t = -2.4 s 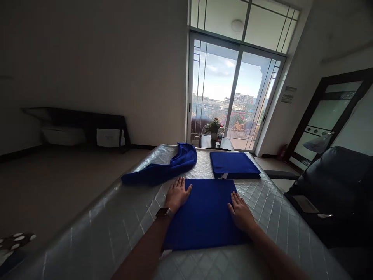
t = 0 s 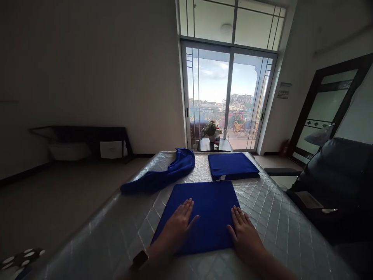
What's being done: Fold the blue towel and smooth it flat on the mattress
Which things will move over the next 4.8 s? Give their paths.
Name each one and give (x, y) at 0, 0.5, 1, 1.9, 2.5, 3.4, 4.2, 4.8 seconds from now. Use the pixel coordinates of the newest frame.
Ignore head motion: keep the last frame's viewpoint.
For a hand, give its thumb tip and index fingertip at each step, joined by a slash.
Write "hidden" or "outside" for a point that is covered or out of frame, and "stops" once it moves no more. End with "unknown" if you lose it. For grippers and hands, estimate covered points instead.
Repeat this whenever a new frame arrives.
left hand: (198, 218)/(195, 203) (222, 230)/(218, 211) (179, 242)/(177, 220) (180, 244)/(176, 221) (175, 230)/(170, 214) (187, 206)/(181, 196) (184, 207)/(176, 197) (184, 208)/(177, 197)
right hand: (227, 225)/(231, 210) (228, 226)/(230, 211) (227, 225)/(230, 210) (223, 207)/(226, 196) (226, 205)/(229, 195) (228, 205)/(229, 195) (225, 196)/(227, 189) (224, 189)/(225, 182)

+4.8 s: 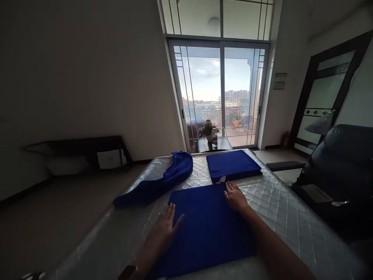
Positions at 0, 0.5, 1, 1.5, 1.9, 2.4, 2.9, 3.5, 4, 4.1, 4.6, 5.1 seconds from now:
left hand: (182, 218)/(175, 205) (221, 200)/(217, 191) (207, 195)/(202, 188) (183, 195)/(175, 190) (182, 195)/(173, 190) (182, 195)/(174, 190) (183, 195)/(174, 190) (223, 194)/(219, 186) (201, 194)/(195, 188) (190, 194)/(183, 189) (182, 195)/(174, 191) (182, 195)/(174, 191)

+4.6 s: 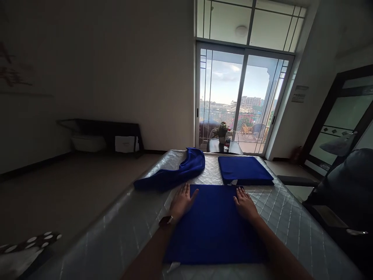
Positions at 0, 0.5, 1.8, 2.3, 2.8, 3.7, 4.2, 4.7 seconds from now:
left hand: (196, 190)/(188, 185) (196, 191)/(188, 185) (238, 207)/(235, 197) (212, 208)/(207, 197) (193, 212)/(186, 199) (216, 219)/(212, 203) (226, 225)/(221, 210) (192, 223)/(185, 208)
right hand: (234, 197)/(237, 189) (234, 198)/(237, 189) (241, 211)/(240, 199) (241, 210)/(241, 199) (240, 210)/(241, 199) (243, 228)/(243, 213) stops

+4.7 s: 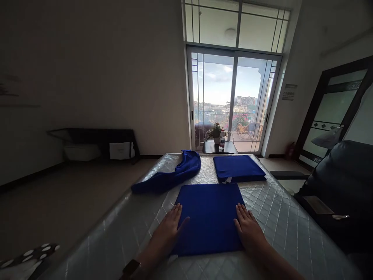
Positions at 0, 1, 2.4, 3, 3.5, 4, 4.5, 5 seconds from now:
left hand: (188, 220)/(182, 207) (189, 222)/(181, 208) (193, 240)/(186, 218) (193, 241)/(186, 218) (194, 241)/(185, 217) (238, 221)/(231, 205) (202, 211)/(196, 200) unknown
right hand: (235, 220)/(236, 207) (236, 230)/(238, 215) (236, 230)/(238, 216) (234, 216)/(236, 205) (234, 209)/(237, 199) stops

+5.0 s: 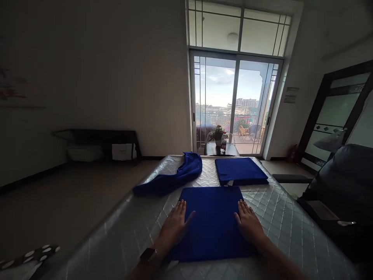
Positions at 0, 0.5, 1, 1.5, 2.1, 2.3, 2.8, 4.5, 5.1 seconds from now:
right hand: (236, 214)/(239, 203) (233, 197)/(235, 190) (232, 197)/(235, 190) (233, 199)/(235, 190) (232, 198)/(235, 190) (232, 197)/(235, 190) (231, 194)/(234, 188) stops

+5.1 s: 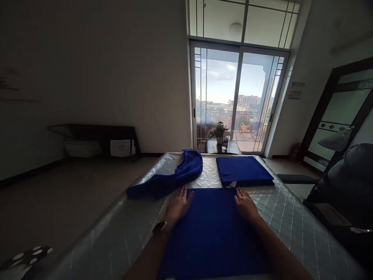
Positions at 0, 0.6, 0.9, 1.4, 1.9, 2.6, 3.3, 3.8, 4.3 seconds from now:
folded blue towel: (213, 228) (213, 228) (213, 228) (213, 228) (213, 228) (213, 228) (218, 222) (217, 230) (216, 231)
left hand: (193, 194)/(186, 188) (182, 191)/(185, 190) (183, 192)/(184, 191) (186, 184)/(186, 181) (181, 177)/(179, 174) unknown
right hand: (235, 197)/(237, 189) (238, 193)/(239, 186) (241, 193)/(240, 187) (242, 188)/(241, 182) (251, 178)/(249, 173) (263, 167)/(263, 164) (275, 166)/(273, 165) (251, 193)/(245, 190) (247, 193)/(241, 188)

